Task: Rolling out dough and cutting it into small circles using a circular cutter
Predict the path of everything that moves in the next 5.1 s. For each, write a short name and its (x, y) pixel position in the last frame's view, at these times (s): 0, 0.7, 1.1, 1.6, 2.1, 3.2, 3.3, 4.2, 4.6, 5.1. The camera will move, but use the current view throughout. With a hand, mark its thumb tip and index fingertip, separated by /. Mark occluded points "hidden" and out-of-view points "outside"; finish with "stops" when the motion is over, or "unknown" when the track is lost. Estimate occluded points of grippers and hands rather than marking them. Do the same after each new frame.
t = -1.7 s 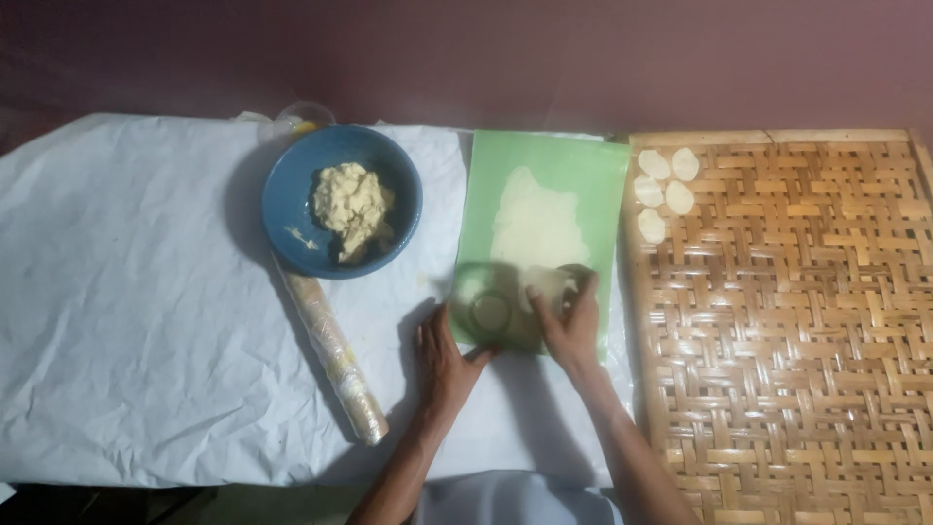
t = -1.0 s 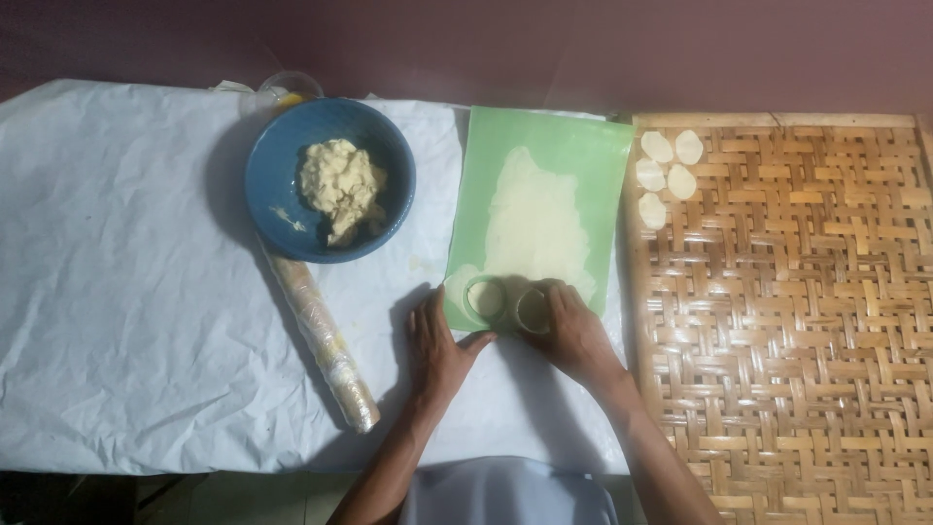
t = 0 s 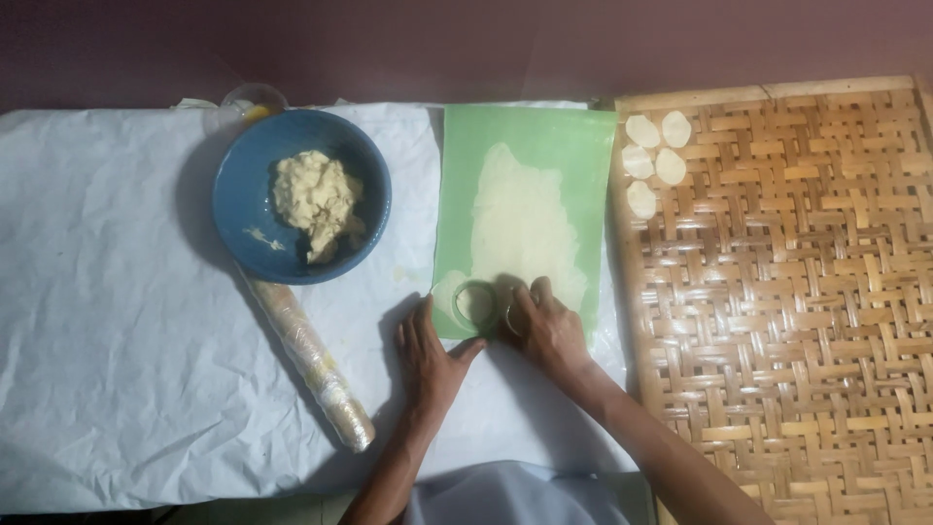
clear cup cutter: (522, 314) (521, 316) (522, 313) (522, 310) (521, 314) (520, 313) (553, 301) (574, 293) stops
right hand: (524, 323)/(518, 292) (521, 332)/(514, 293) (530, 326)/(526, 292) (522, 332)/(520, 293) (513, 333)/(518, 292) (517, 336)/(525, 292) (534, 313)/(561, 267) (555, 322)/(576, 266) (573, 344)/(581, 254) (545, 304)/(575, 279)

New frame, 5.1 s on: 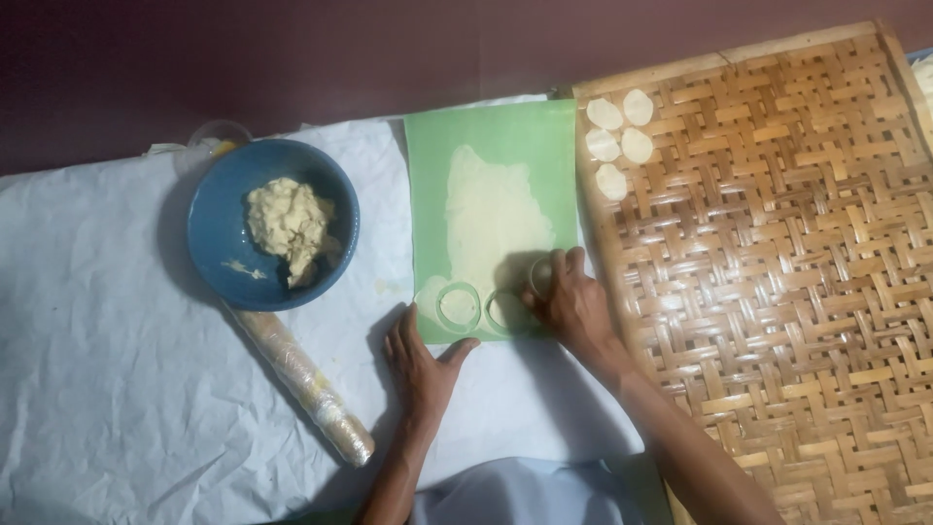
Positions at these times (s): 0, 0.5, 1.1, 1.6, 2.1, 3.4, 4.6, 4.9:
clear cup cutter: (547, 279) (545, 276) (545, 279) (542, 283) (547, 284) (529, 262) (496, 262) (495, 266)
right hand: (527, 295)/(553, 266) (523, 302)/(544, 265) (531, 305)/(542, 264) (530, 307)/(541, 266) (529, 303)/(546, 265) (513, 287)/(526, 232) (477, 271)/(503, 247) (500, 272)/(484, 250)

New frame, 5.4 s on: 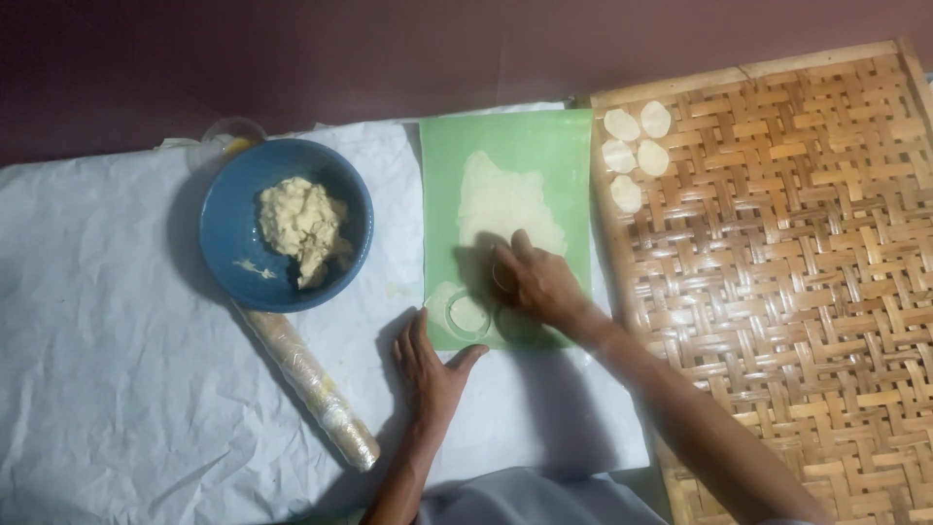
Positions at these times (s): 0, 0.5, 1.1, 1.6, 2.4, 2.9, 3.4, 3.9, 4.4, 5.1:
clear cup cutter: (509, 270) (512, 272) (514, 267) (568, 238) (543, 234) (539, 233) (537, 236) (540, 231) (539, 226) (529, 203)
right hand: (515, 277)/(500, 254) (517, 279)/(514, 250) (503, 281)/(519, 249) (560, 258)/(572, 195) (519, 253)/(533, 217) (523, 229)/(523, 203) (529, 225)/(531, 205) (524, 227)/(527, 201) (520, 239)/(521, 202) (530, 219)/(540, 173)

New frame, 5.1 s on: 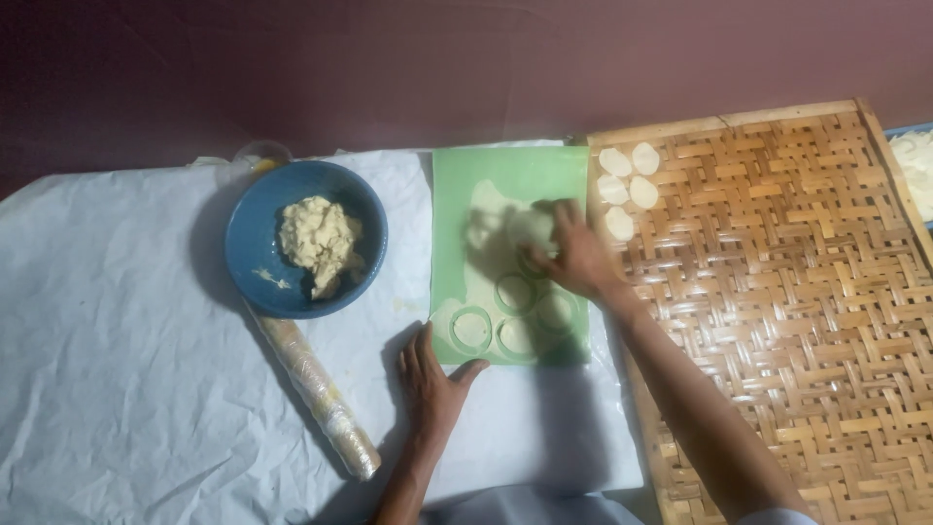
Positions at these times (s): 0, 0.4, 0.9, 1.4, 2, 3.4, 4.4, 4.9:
clear cup cutter: (531, 232) (497, 247) (490, 252) (492, 249) (496, 255) (514, 213) (513, 216) (514, 220)
right hand: (531, 247)/(542, 205) (500, 276)/(483, 227) (471, 255)/(483, 227) (469, 264)/(472, 226) (492, 251)/(500, 233) (516, 239)/(504, 192) (504, 210)/(507, 192) (506, 212)/(503, 189)

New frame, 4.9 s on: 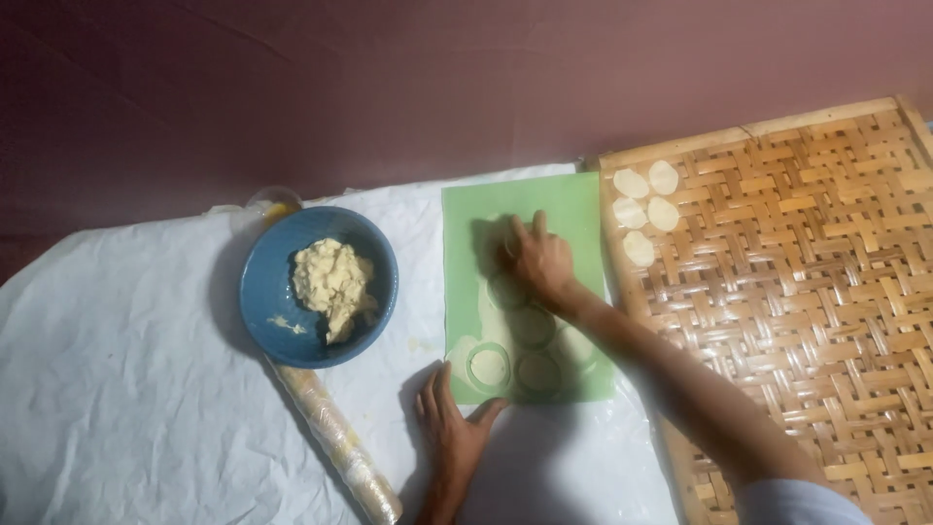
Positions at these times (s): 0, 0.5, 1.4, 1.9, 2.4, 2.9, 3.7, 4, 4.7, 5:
clear cup cutter: (522, 248) (526, 243) (611, 259) (422, 329) (393, 340) stops
small dough circle: (538, 370) (538, 370) (538, 370) (538, 370) (538, 370) (525, 367) (526, 369) (526, 366) (531, 372) (578, 349)
left hand: (509, 398)/(447, 363) (509, 399)/(449, 360) (507, 386)/(448, 351) (442, 397)/(431, 378) (467, 397)/(461, 384) (478, 399)/(471, 387) (515, 372)/(514, 373) (518, 372)/(521, 373) (526, 381)/(526, 367) (575, 350)/(579, 334)
right hand: (516, 237)/(511, 213) (518, 240)/(521, 221) (591, 260)/(616, 237) (421, 355)/(421, 305) (534, 385)/(543, 353) (538, 377)/(543, 361) (528, 374)/(534, 363) (526, 376)/(520, 360) (542, 378)/(528, 355) (588, 356)/(581, 341)

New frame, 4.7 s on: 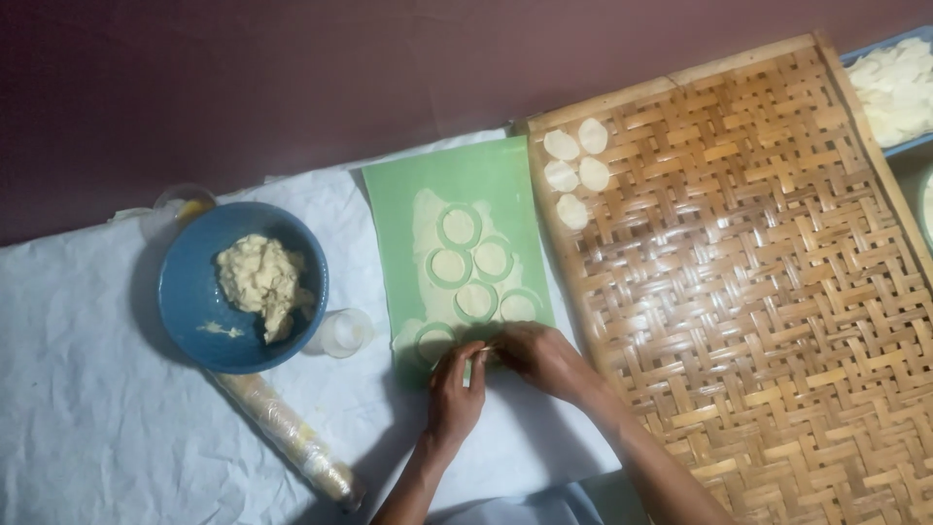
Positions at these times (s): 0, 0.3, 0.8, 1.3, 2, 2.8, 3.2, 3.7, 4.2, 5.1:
small dough circle: (487, 350) (528, 321) (614, 216) (612, 214) (602, 218) stops
small dough circle: (518, 309) (518, 309) (518, 309) (518, 309) (518, 309) (518, 309) (511, 325) (510, 330) (510, 328) (561, 300)
left hand: (485, 358)/(482, 345) (527, 323)/(529, 307) (619, 209)/(622, 203) (610, 203)/(616, 199) (591, 205)/(591, 201) (490, 326)/(500, 315) (494, 319)/(509, 313) (499, 316)/(503, 313) (497, 325)/(503, 320) (554, 297)/(558, 296)
right hand: (498, 356)/(480, 336) (542, 326)/(534, 312) (626, 214)/(625, 205) (624, 210)/(623, 202) (627, 228)/(629, 219) (520, 333)/(519, 330) (515, 319)/(524, 314) (514, 331)/(518, 317) (517, 339)/(514, 320) (563, 303)/(563, 291)

